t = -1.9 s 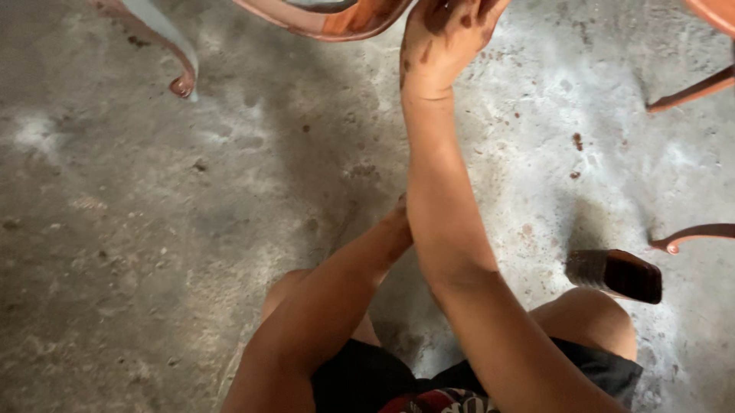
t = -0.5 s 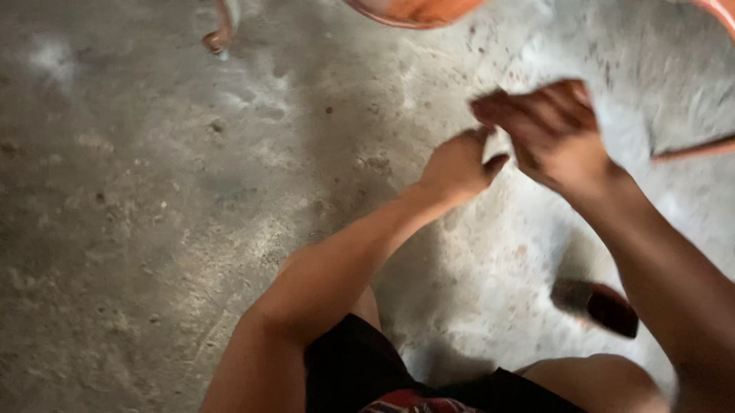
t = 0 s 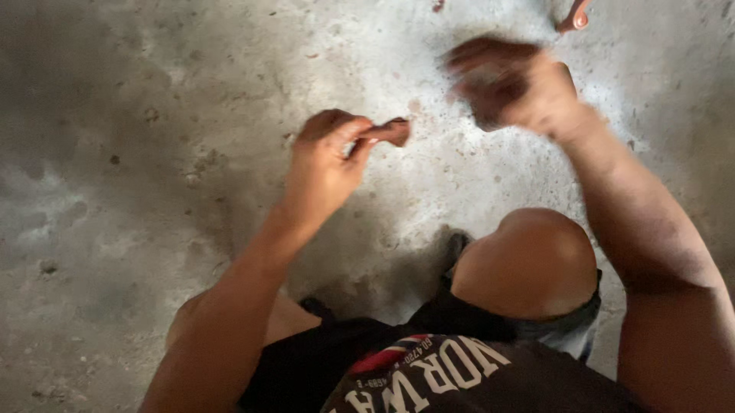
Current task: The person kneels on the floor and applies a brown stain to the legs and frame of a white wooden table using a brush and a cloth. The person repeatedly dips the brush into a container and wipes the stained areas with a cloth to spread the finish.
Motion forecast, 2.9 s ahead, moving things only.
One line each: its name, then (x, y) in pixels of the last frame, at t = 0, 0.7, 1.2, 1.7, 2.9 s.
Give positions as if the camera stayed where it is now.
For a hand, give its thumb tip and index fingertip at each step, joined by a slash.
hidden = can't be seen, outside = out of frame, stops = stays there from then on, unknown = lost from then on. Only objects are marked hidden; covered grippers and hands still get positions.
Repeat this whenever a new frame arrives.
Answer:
stain-soaked cloth: (388, 132) outside (384, 54) hidden outside
left hand: (369, 135)/(363, 121) (442, 7)/outside (387, 66)/(394, 42) (256, 139)/(252, 121) outside
right hand: (476, 89)/(473, 73) outside unknown

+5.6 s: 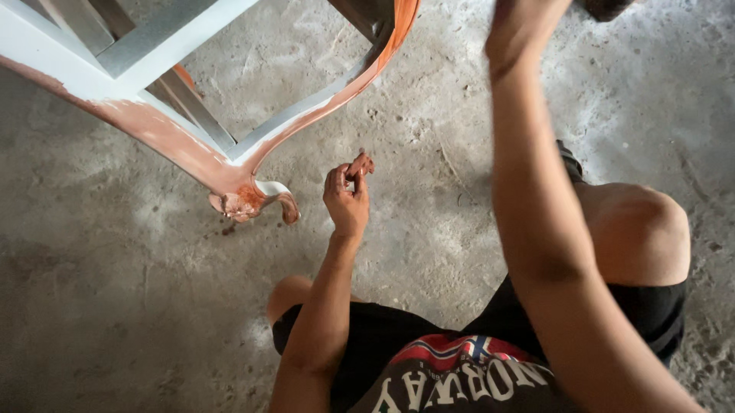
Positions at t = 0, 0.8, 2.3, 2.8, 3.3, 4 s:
stain-soaked cloth: (359, 166) (350, 175) (356, 153) (401, 142) (386, 155) (365, 170)
paintbrush with orange handle: hidden (365, 132) hidden hidden hidden outside
left hand: (360, 170)/(353, 167) (350, 178)/(343, 176) (356, 161)/(347, 159) (401, 143)/(397, 139) (385, 157)/(384, 150) (368, 174)/(360, 170)

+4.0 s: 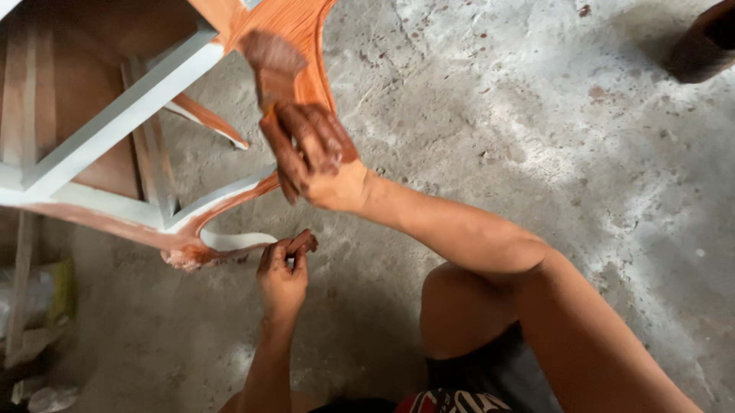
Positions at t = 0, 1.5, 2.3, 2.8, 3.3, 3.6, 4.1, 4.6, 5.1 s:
stain-soaked cloth: (301, 243) (280, 272) (394, 225) (482, 157) (437, 205) (437, 200) (436, 184) (466, 139) (456, 121)
paintbrush with orange handle: (276, 87) (307, 169) hidden hidden outside (712, 103) (617, 122) (611, 74) (566, 78)
dark rectangular stain container: (704, 46) (704, 46) (704, 46) (704, 46) (675, 84) (681, 79) (601, 92) (592, 91) (592, 91)
left hand: (303, 247)/(294, 242) (282, 277)/(270, 273) (394, 223)/(389, 218) (483, 158)/(482, 153) (434, 207)/(427, 206) (435, 200)/(430, 204) (435, 184)/(426, 185) (466, 141)/(455, 138) (447, 121)/(454, 116)
right hand: (286, 160)/(270, 122) (342, 193)/(320, 186) (610, 155)/(608, 152) unknown

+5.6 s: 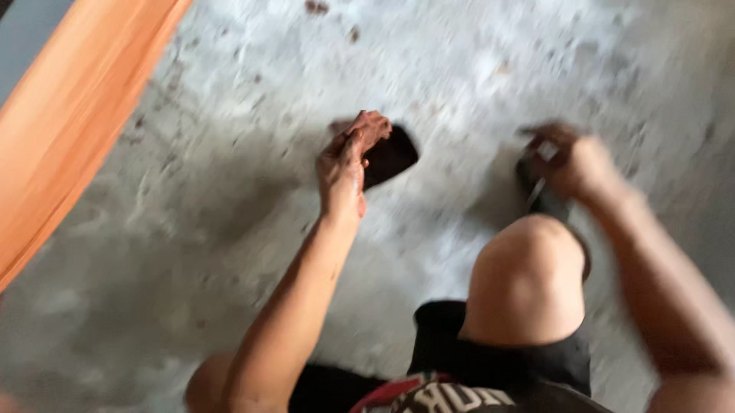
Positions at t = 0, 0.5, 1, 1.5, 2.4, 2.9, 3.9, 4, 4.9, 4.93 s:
stain-soaked cloth: (370, 127) (429, 38) outside (458, 3) (471, 4) (479, 4) outside outside outside outside
left hand: (358, 138)/(368, 124) outside outside (459, 2)/outside outside (489, 3)/(489, 2) (471, 84)/(467, 65) (467, 92)/(462, 73) (459, 93)/(456, 72) (459, 93)/(456, 72)
right hand: (536, 160)/(526, 135) (539, 56)/(527, 48) (544, 60)/(528, 52) (549, 61)/(538, 56) (542, 59)/(531, 54) (550, 52)/(539, 48) outside outside outside outside

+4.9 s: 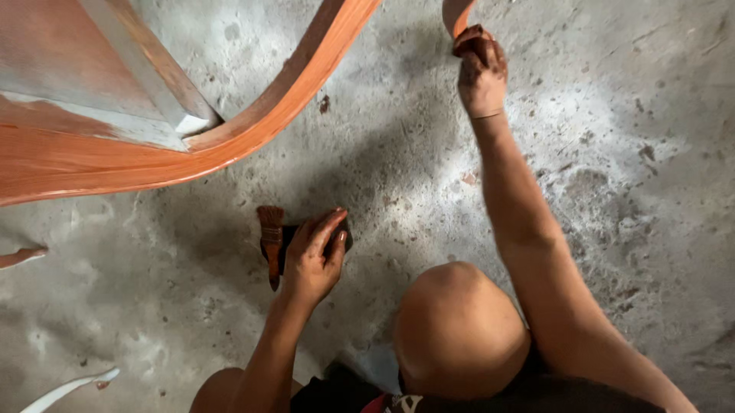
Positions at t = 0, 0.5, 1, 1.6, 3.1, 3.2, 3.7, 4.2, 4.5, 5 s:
stain-soaked cloth: (470, 40) (477, 26) (486, 40) (547, 34) hidden outside (476, 89) (301, 197) (137, 315) outside
left hand: (344, 233)/(343, 213) (340, 236)/(341, 215) (328, 247)/(328, 226) (326, 243)/(327, 224) (341, 234)/(344, 212) (343, 231)/(344, 211) (308, 247)/(304, 227) (270, 320)/(261, 293) (231, 348)/(226, 330) (190, 349)/(186, 332)
right hand: (472, 54)/(464, 49) (491, 42)/(482, 26) (493, 43)/(490, 27) outside/(560, 14) unknown

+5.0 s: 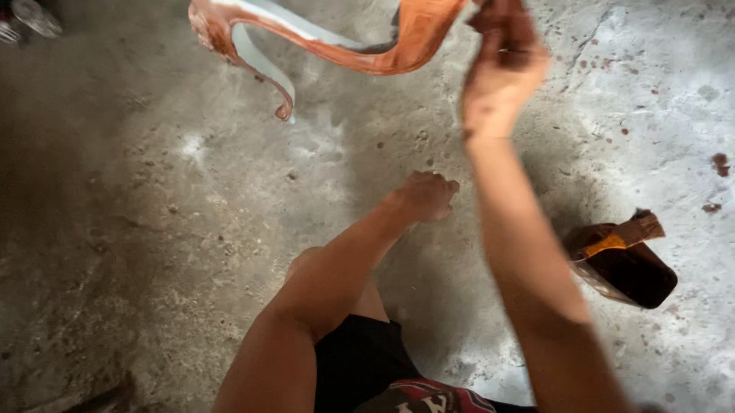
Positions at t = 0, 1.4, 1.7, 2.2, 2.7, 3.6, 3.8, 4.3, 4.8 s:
stain-soaked cloth: (491, 16) (345, 110) (307, 94) (277, 83) hidden hidden (288, 115) (284, 62) (248, 67)
left hand: (447, 210)/(446, 194) (233, 41)/(217, 10) (205, 28)/(186, 5) (219, 92)/(206, 88) (218, 94)/(220, 89) (227, 129)/(236, 120) (222, 127)/(229, 112) (243, 120)/(252, 104) (240, 126)/(244, 119)
right hand: (492, 25)/(500, 3) (345, 106)/(341, 99) (300, 87)/(294, 85) (248, 101)/(267, 66) (263, 82)/(279, 59) (246, 106)/(268, 85) (282, 116)/(299, 108) (285, 81)/(280, 71) (238, 79)/(242, 65)

